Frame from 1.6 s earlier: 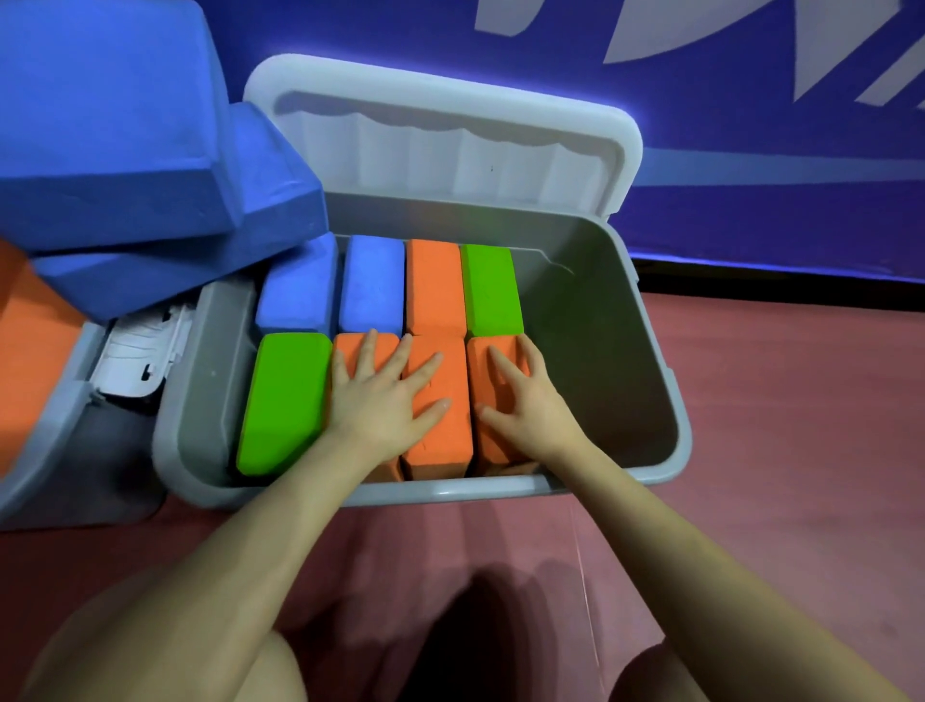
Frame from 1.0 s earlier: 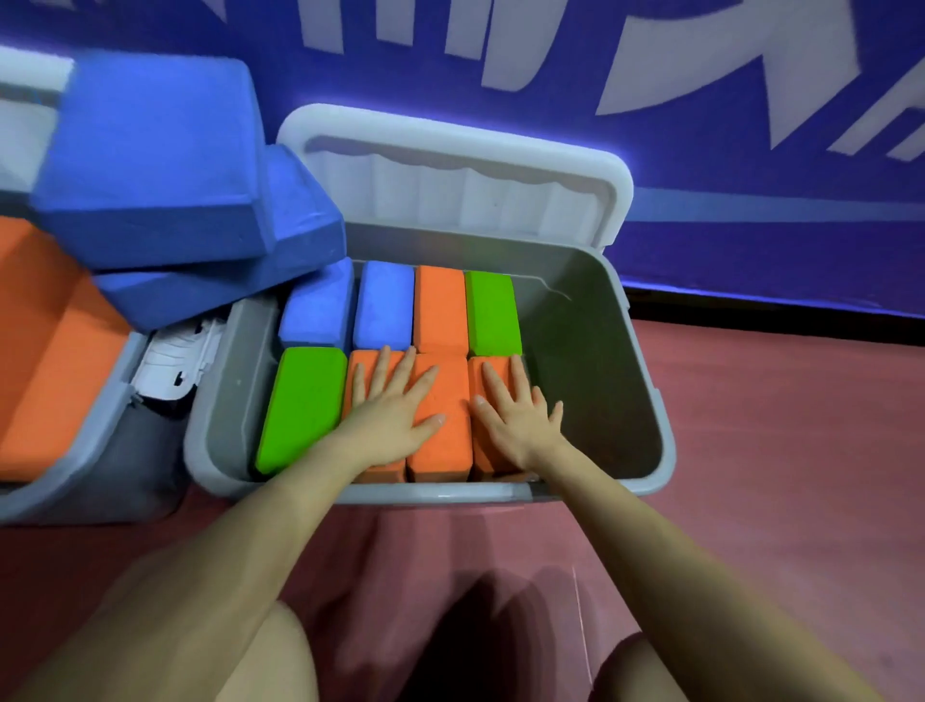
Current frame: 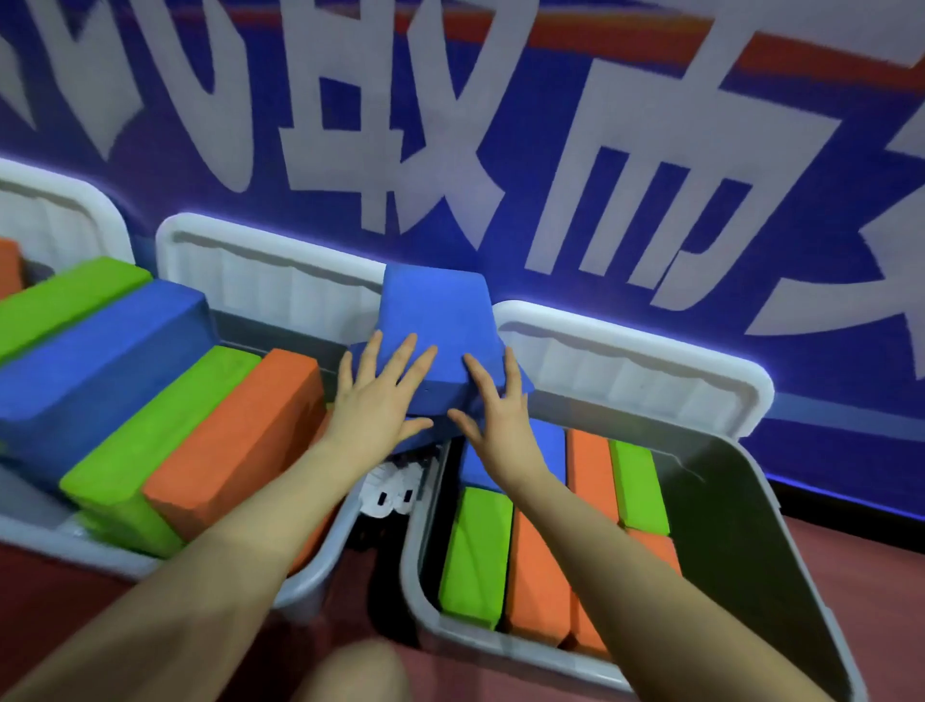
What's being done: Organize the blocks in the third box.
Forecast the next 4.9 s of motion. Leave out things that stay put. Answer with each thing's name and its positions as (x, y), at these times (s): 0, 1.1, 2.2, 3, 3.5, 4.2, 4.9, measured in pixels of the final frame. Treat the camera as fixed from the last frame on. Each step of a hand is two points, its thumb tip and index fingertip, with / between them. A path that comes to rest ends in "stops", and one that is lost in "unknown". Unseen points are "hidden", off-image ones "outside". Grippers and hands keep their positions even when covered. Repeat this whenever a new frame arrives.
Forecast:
blue foam block: (437, 330) (322, 321) (440, 359) (457, 341) (633, 374) (600, 476) (700, 457)
blue foam block: (441, 412) (460, 378) (497, 418) (518, 405) (722, 480) (706, 496) (800, 557)
left hand: (412, 450)/(415, 368) (331, 384)/(337, 313) (459, 410)/(463, 349) (488, 376)/(480, 328) (686, 371)/(643, 331) (651, 447)/(621, 405) (768, 440)/(769, 380)
right hand: (450, 411)/(463, 355) (349, 429)/(393, 368) (527, 477)/(539, 438) (529, 432)/(552, 390) (759, 448)/(779, 391) (732, 483)/(766, 407) (832, 545)/(854, 480)

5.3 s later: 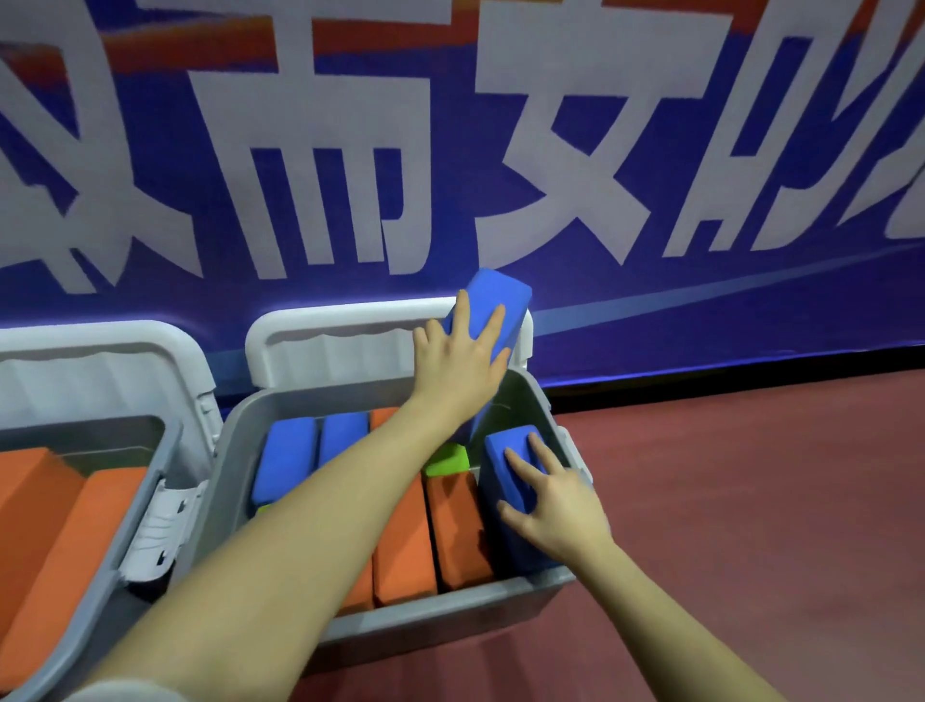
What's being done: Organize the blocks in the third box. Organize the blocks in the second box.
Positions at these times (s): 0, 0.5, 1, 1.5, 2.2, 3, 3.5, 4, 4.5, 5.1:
blue foam block: (481, 340) (489, 373) (493, 424) stops
blue foam block: (520, 492) (520, 496) (518, 504) (511, 507) stops
left hand: (496, 356)/(483, 331) (520, 391)/(493, 343) (485, 453)/(483, 439) (467, 475)/(467, 445) (467, 475)/(457, 441) (478, 467)/(474, 439) (466, 466)/(454, 431) (480, 465)/(462, 433) (361, 501)/(352, 467) outside
right hand: (496, 499)/(506, 444) (499, 504)/(506, 456) (497, 515)/(503, 468) (486, 514)/(494, 470) (480, 470)/(485, 443) (488, 466)/(492, 444) (473, 443)/(479, 412) (478, 440)/(480, 415) (411, 489)/(408, 460) outside/(28, 521)

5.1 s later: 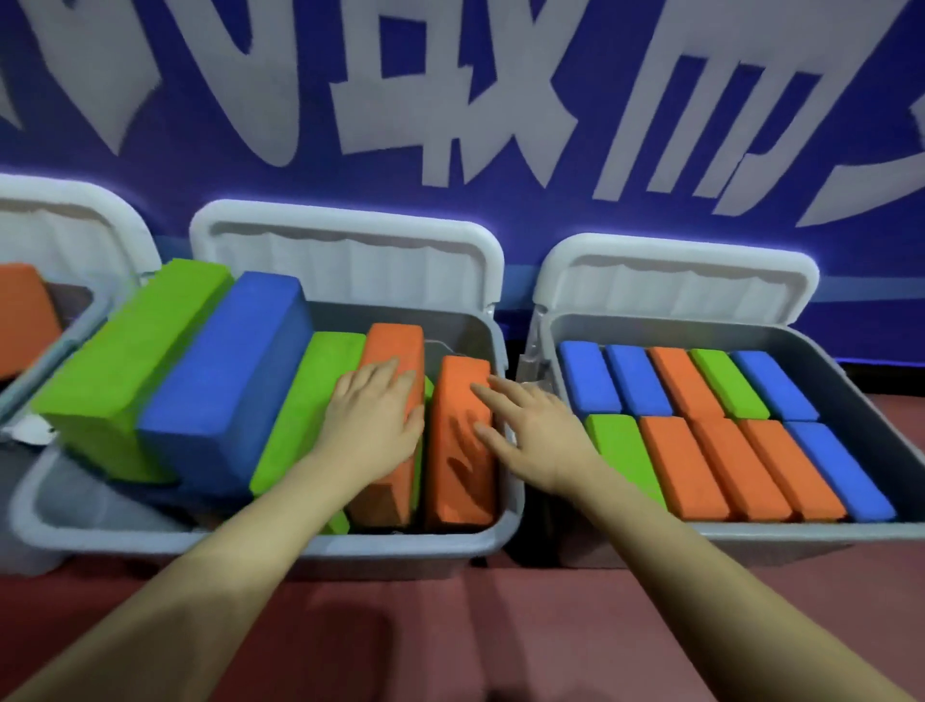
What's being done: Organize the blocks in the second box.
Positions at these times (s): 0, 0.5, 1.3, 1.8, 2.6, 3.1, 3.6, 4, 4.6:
blue foam block: (231, 376) (231, 376) (254, 364) (280, 348) (246, 345) (362, 217) (495, 213) (558, 216) (528, 309)
green foam block: (311, 412) (311, 412) (336, 402) (346, 391) (348, 375) (456, 300) (590, 318) (639, 329) (607, 389)
left hand: (413, 420)/(394, 408) (231, 433)/(225, 376) (250, 445)/(244, 398) (291, 423)/(279, 385) (254, 408)/(251, 371) (386, 300)/(379, 256) (541, 291)/(552, 257) (589, 306)/(618, 268) (544, 413)/(574, 308)
right hand: (476, 423)/(473, 386) (256, 482)/(317, 403) (323, 405)/(331, 365) (350, 383)/(339, 339) (315, 332)/(354, 293) (481, 241)/(524, 187) (659, 275)/(696, 250) (721, 281)/(754, 256) (632, 371)/(668, 352)

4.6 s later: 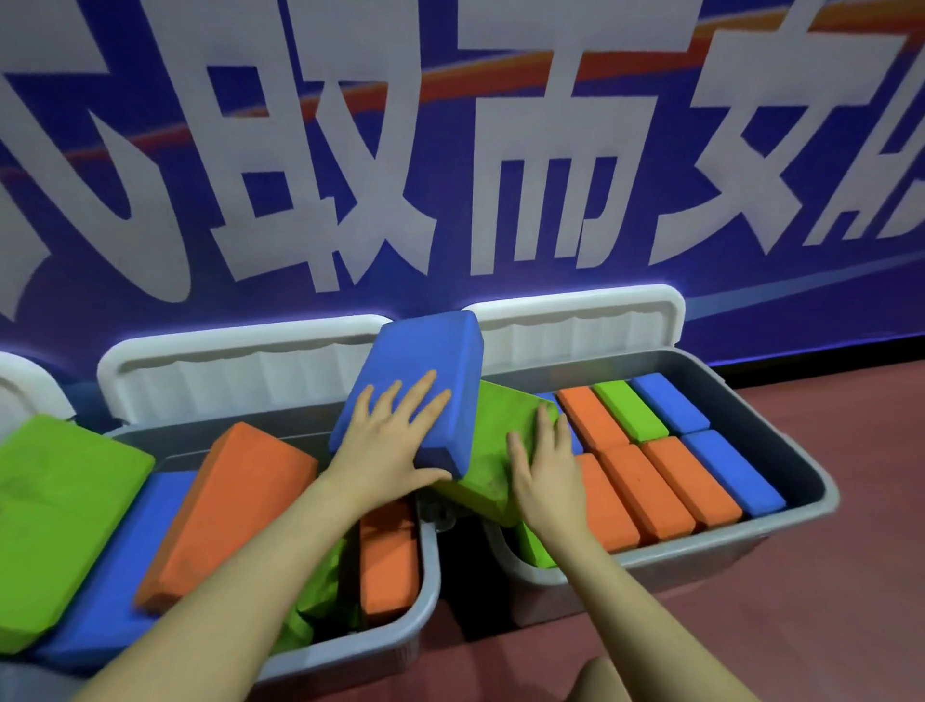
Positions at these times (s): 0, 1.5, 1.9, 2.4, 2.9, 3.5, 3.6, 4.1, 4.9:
blue foam block: (416, 391) (422, 395) (409, 422) stops
green foam block: (499, 449) (402, 483) stops
scuffed green foam block: (58, 524) (58, 524) (58, 524) (21, 526) (47, 523) outside outside (39, 535) (108, 416)
orange foam block: (228, 514) (228, 514) (228, 514) (221, 509) (186, 534) (104, 503) (107, 533) (131, 548) (194, 463)
left hand: (439, 487)/(443, 388) (330, 472)/(330, 428) (132, 593)/(132, 568) (6, 624)/outside (26, 585)/(15, 529) outside outside (12, 605)/(7, 560) (92, 528)/(55, 460)
right hand: (507, 432)/(542, 405) (394, 452)/(409, 402) (192, 569)/(215, 505) (156, 603)/(158, 541) (123, 558)/(141, 514) (49, 502)/(84, 457) (40, 538)/(77, 495) (77, 606)/(78, 537) (139, 534)/(188, 465)

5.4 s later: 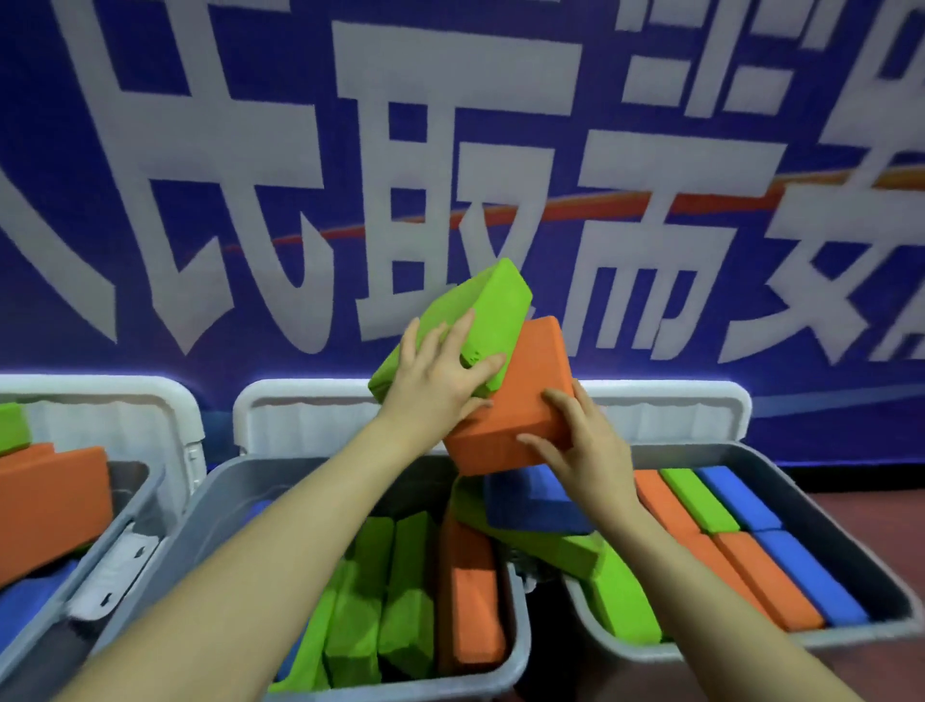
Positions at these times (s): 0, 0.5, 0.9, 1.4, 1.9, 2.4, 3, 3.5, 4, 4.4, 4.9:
scuffed green foam block: (460, 330) (543, 363) (553, 370) (529, 401) stops
orange foam block: (513, 398) (552, 453) (539, 450) stops
blue foam block: (267, 579) (267, 579) (267, 579) (267, 579) (264, 566) (289, 559) (291, 471) (421, 297) (557, 327) (572, 333) (572, 333)
left hand: (464, 428)/(479, 373) (545, 452)/(587, 388) (497, 422)/(489, 386) (291, 476)/(281, 444) (228, 625)/(230, 556) (255, 634)/(273, 556) (238, 515)/(254, 481) (361, 345)/(369, 311) (514, 352)/(520, 304) (369, 335)/(373, 299) (242, 482)/(246, 464)
right hand: (515, 433)/(540, 393) (580, 465)/(612, 427) (544, 403)/(556, 375) (347, 459)/(350, 440) (242, 661)/(267, 571) (259, 637)/(295, 562) (269, 510)/(279, 470) (395, 336)/(406, 307) (535, 359)/(558, 335) (402, 343)/(418, 317) (277, 494)/(291, 475)

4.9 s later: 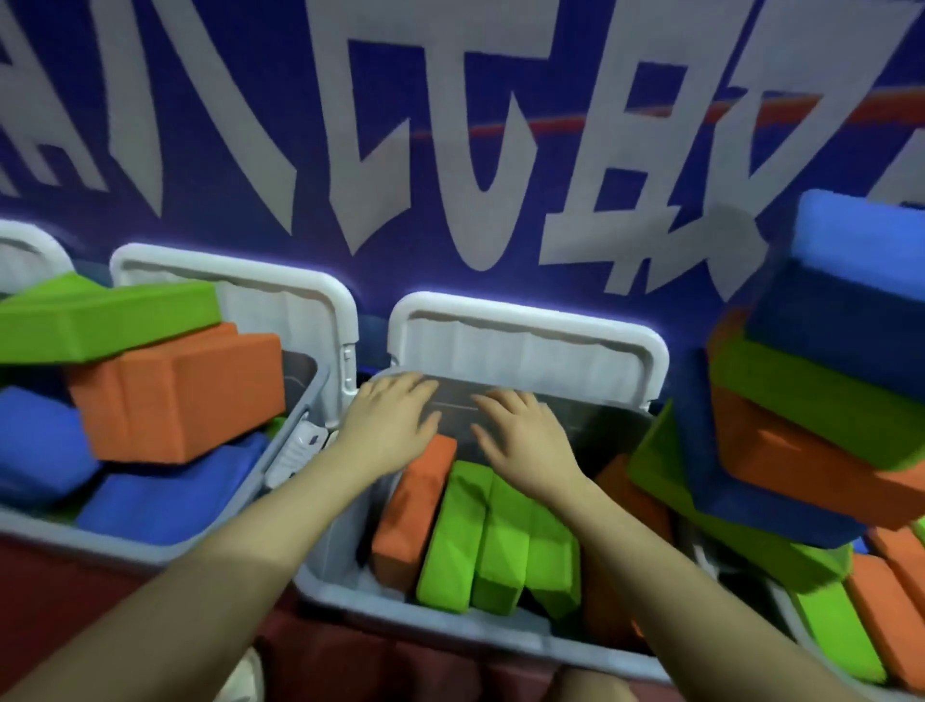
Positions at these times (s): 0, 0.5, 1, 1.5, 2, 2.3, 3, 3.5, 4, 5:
orange foam block: (413, 507) (417, 490) (419, 493) (416, 493) (402, 500) (390, 499) (396, 460) stops
green foam block: (455, 536) (447, 524) (448, 521) (446, 523) (444, 517) (435, 519) (432, 471) (440, 461) stops
left hand: (446, 410)/(434, 387) (403, 565)/(422, 494) (413, 545)/(432, 494) (415, 551)/(437, 498) (415, 514)/(419, 502) (421, 458)/(417, 423) (400, 504)/(422, 424) (404, 485)/(418, 422) (415, 480)/(423, 417) (487, 563)/(505, 502)
right hand: (474, 428)/(477, 407) (430, 568)/(444, 514) (442, 583)/(447, 513) (441, 599)/(443, 518) (449, 529)/(447, 492) (454, 477)/(453, 457) (417, 504)/(436, 439) (425, 493)/(440, 437) (433, 491)/(446, 436) (511, 580)/(529, 519)

